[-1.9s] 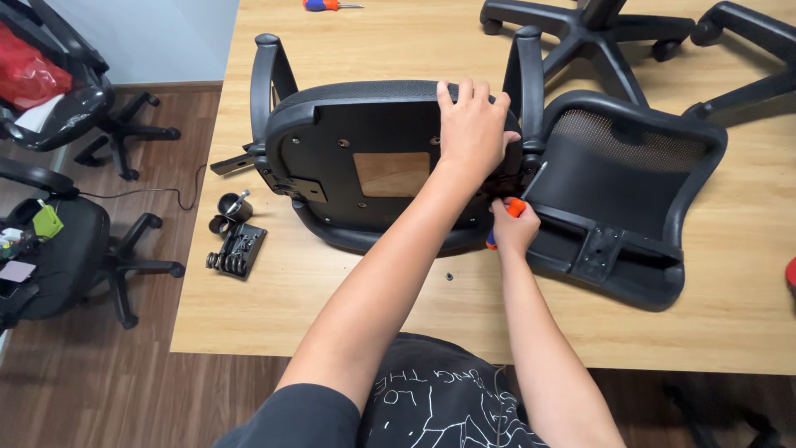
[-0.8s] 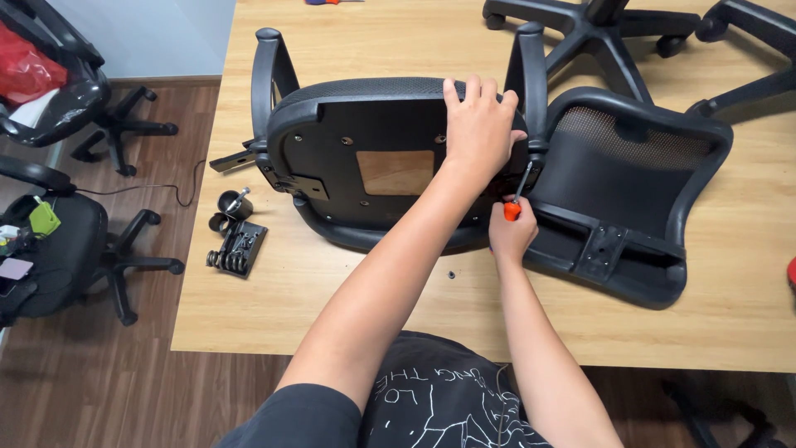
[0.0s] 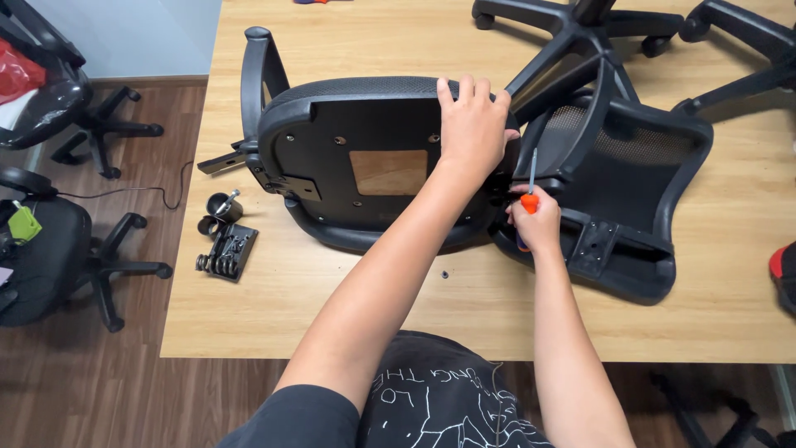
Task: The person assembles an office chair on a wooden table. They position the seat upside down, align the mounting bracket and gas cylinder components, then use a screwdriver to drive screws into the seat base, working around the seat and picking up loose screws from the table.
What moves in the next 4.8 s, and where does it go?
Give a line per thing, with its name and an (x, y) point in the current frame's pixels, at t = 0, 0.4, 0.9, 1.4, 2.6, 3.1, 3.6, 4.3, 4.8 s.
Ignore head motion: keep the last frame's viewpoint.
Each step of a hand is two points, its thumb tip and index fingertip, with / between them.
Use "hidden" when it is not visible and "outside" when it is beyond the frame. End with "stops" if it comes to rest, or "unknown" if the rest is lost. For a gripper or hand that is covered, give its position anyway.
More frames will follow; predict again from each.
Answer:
orange and blue screwdriver: (530, 203) (536, 219) (539, 221) (518, 253) (477, 276) (485, 236) (370, 242) (286, 227) (283, 228)
black plastic armrest: (572, 122) (545, 133) (543, 133) (526, 137) hidden hidden hidden hidden hidden
left hand: (514, 136)/(498, 99) (516, 136)/(504, 100) (515, 136)/(501, 101) (515, 136)/(501, 100) (516, 139)/(508, 103) (426, 129)/(392, 81) (306, 152)/(275, 90) (297, 157)/(289, 117) (295, 162)/(295, 121)
right hand: (515, 203)/(513, 188) (526, 221)/(523, 209) (525, 222)/(522, 202) (497, 248)/(495, 241) (461, 275)/(467, 268) (472, 240)/(472, 220) (364, 246)/(366, 232) (284, 223)/(285, 215) (283, 224)/(281, 219)

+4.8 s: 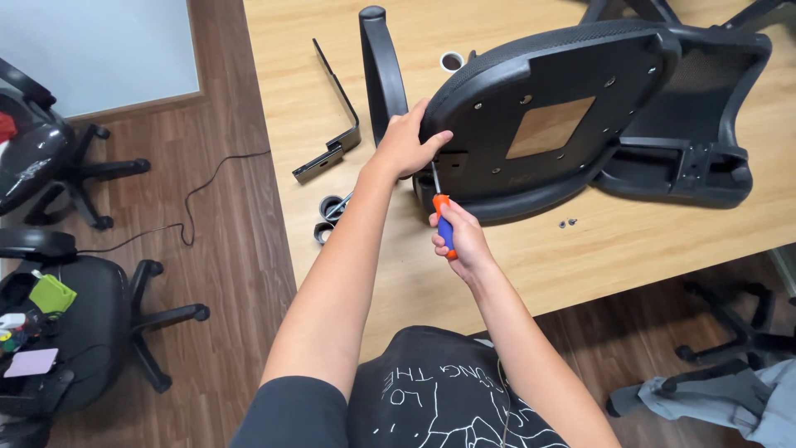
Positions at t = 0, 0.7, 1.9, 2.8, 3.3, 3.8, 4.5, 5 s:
left hand: (449, 137)/(431, 97) (449, 139)/(424, 98) (448, 137)/(423, 97) (446, 138)/(423, 98) (448, 138)/(424, 98) (447, 138)/(422, 99) (437, 140)/(424, 95) (422, 135)/(418, 101)
right hand: (443, 204)/(434, 201) (442, 199)/(424, 203) (444, 198)/(420, 198) (440, 196)/(426, 202) (451, 188)/(430, 195) (453, 190)/(429, 194) (440, 188)/(427, 186) (432, 190)/(428, 183)

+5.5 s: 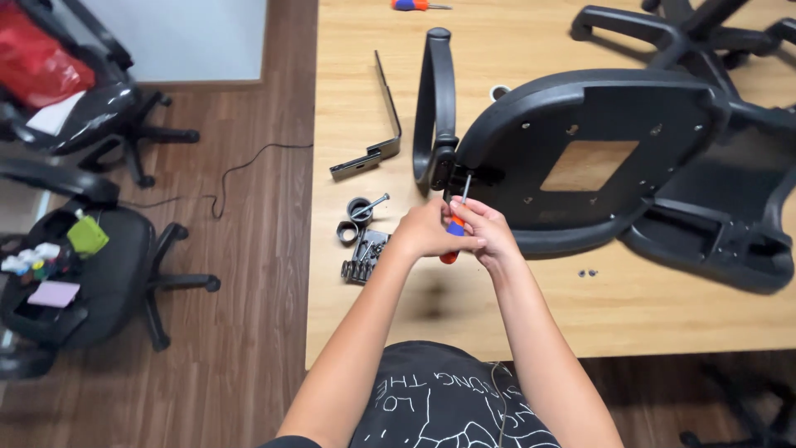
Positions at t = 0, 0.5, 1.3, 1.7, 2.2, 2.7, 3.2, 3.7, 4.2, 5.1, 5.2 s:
orange and blue screwdriver: (458, 220) (450, 215) (449, 217) (449, 224) (451, 227) (452, 235) (463, 242) (504, 242) (555, 255) (584, 274) (568, 263)
small metal screw: hidden hidden hidden hidden hidden hidden (460, 189) (460, 202) (531, 248) (563, 264) (567, 266)
left hand: (480, 247)/(448, 219) (450, 221)/(452, 231) (470, 243)/(438, 232) (452, 222)/(462, 236) (456, 232)/(457, 238) (454, 198)/(439, 186) (462, 187)/(454, 189) (458, 208)/(451, 205) (522, 249)/(520, 239) (494, 245)/(484, 231) (483, 237)/(475, 225)
right hand: (456, 205)/(451, 200) (461, 205)/(448, 195) (453, 199)/(442, 198) (454, 220)/(441, 213) (458, 222)/(442, 216) (450, 230)/(445, 231) (456, 240)/(455, 236) (492, 249)/(484, 240) (530, 248)/(530, 246) (568, 265)/(575, 265) (555, 252)/(556, 252)

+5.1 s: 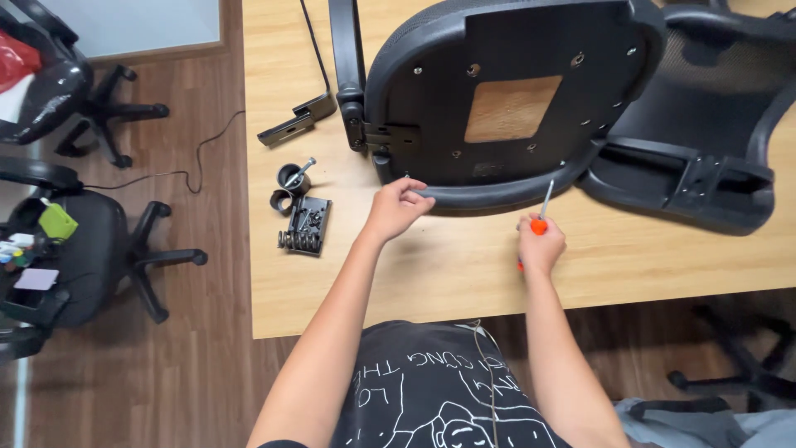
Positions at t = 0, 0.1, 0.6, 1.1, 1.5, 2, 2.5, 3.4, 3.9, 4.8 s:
orange and blue screwdriver: (539, 227) (519, 216) (410, 200) (393, 205) (392, 207) (388, 200) (392, 194) (394, 185) stops
small metal screw: (502, 218) (506, 219) (527, 227) stops
left hand: (431, 202)/(423, 188) (419, 194)/(414, 183) (371, 175)/(370, 168) (387, 174)/(385, 159) (390, 173)/(389, 157) (390, 168)/(388, 153) (393, 103)/(372, 50) (417, 69)/(400, 63) (421, 63)/(403, 63) (420, 60)/(402, 65)
right hand: (521, 218)/(530, 218) (505, 205)/(508, 205) (395, 194)/(395, 193) (380, 197)/(380, 204) (382, 195)/(381, 203) (387, 187)/(368, 196) (397, 186)/(379, 189) (399, 173)/(387, 188) stops

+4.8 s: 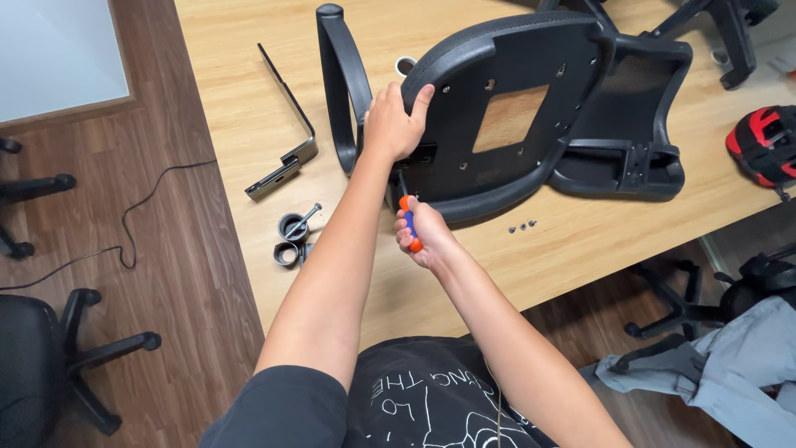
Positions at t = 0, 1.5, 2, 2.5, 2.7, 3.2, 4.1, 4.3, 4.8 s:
orange and blue screwdriver: (407, 209) (409, 214) (411, 209) (413, 215) (415, 215) (414, 218) stops
left hand: (429, 88)/(402, 95) (426, 85)/(399, 94) (427, 85)/(400, 93) (425, 85)/(397, 94) (432, 87)/(400, 92) (408, 168)/(400, 89) stops
right hand: (410, 199)/(402, 214) (404, 216)/(401, 221) (413, 201)/(405, 208) (417, 211)/(406, 225) (421, 211)/(404, 214) (411, 220)/(403, 231) (425, 219)/(403, 230) (415, 220)/(409, 234) (421, 215)/(406, 224)

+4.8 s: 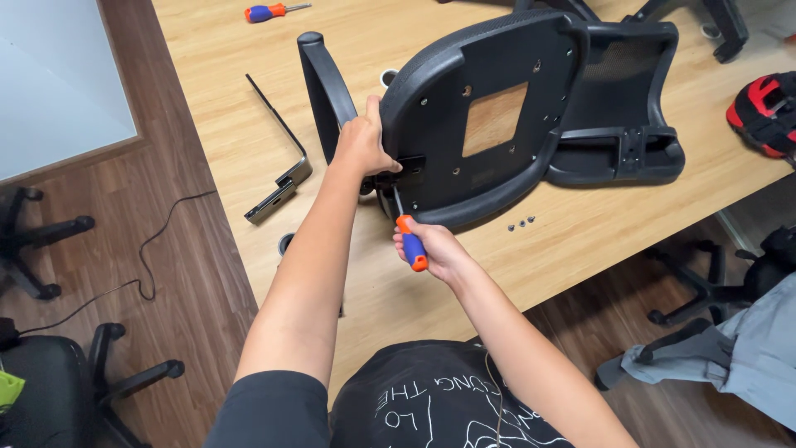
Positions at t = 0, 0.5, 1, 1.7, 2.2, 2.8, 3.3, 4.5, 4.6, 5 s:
orange and blue screwdriver: (407, 228) (405, 230) (404, 229) (407, 232) (407, 230) (409, 230) (411, 229) (407, 213) (407, 213) (411, 207)
right hand: (411, 218)/(398, 229) (403, 227)/(400, 230) (403, 224)/(398, 227) (402, 225)/(401, 228) (402, 223)/(401, 228) (403, 220)/(402, 224) (402, 223)/(401, 225) (402, 189)/(392, 189) stops

